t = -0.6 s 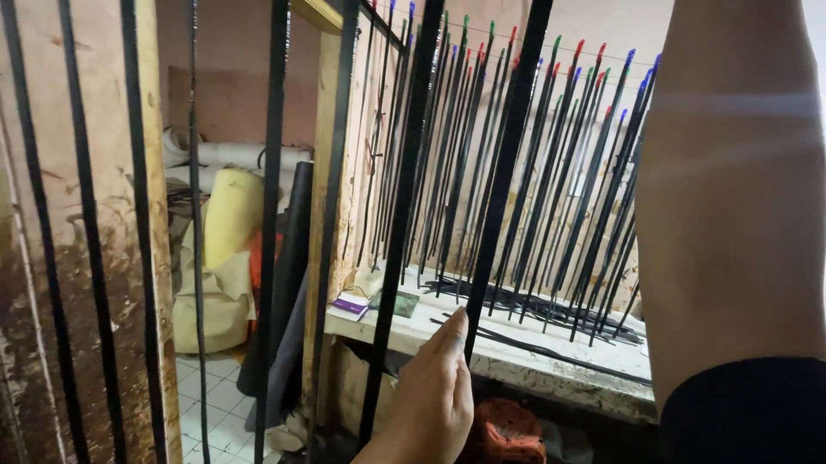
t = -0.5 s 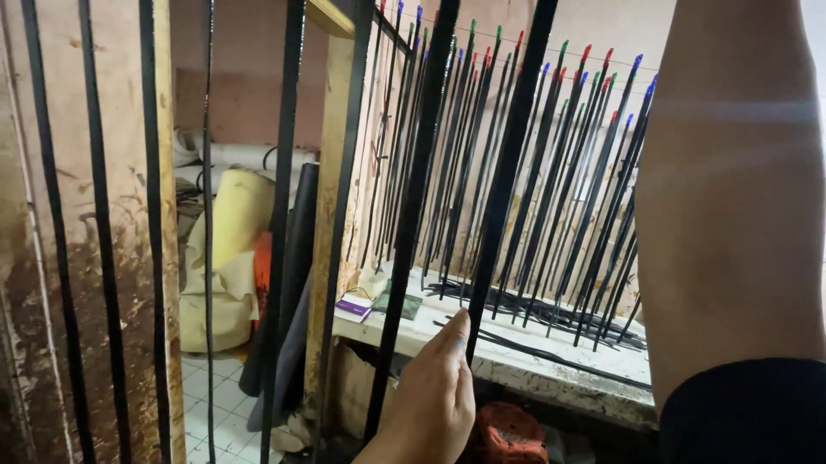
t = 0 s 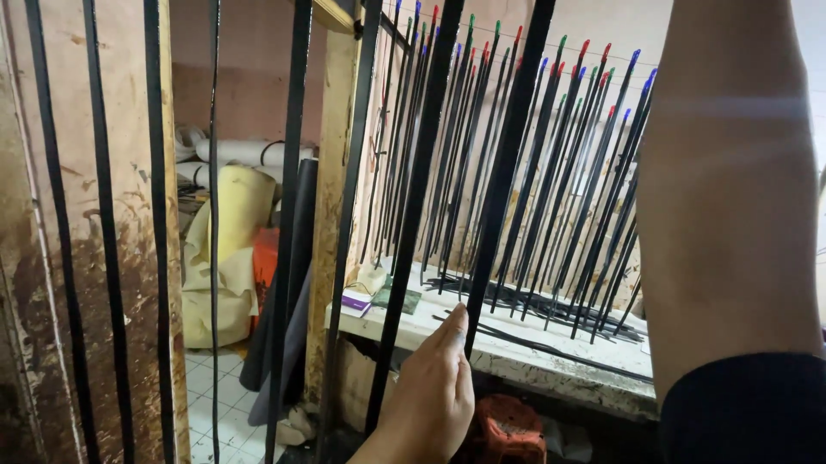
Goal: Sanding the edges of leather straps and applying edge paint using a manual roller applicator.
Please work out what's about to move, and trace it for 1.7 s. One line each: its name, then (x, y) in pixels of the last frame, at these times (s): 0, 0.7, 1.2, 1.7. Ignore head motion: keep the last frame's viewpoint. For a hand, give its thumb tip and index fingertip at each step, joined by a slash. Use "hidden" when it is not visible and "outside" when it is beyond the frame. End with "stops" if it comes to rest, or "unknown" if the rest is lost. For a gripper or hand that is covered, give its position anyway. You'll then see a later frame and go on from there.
long black leather strap: (505, 171) (497, 206) hidden hidden
left hand: (466, 355)/(461, 308) (518, 397)/(500, 328) outside outside

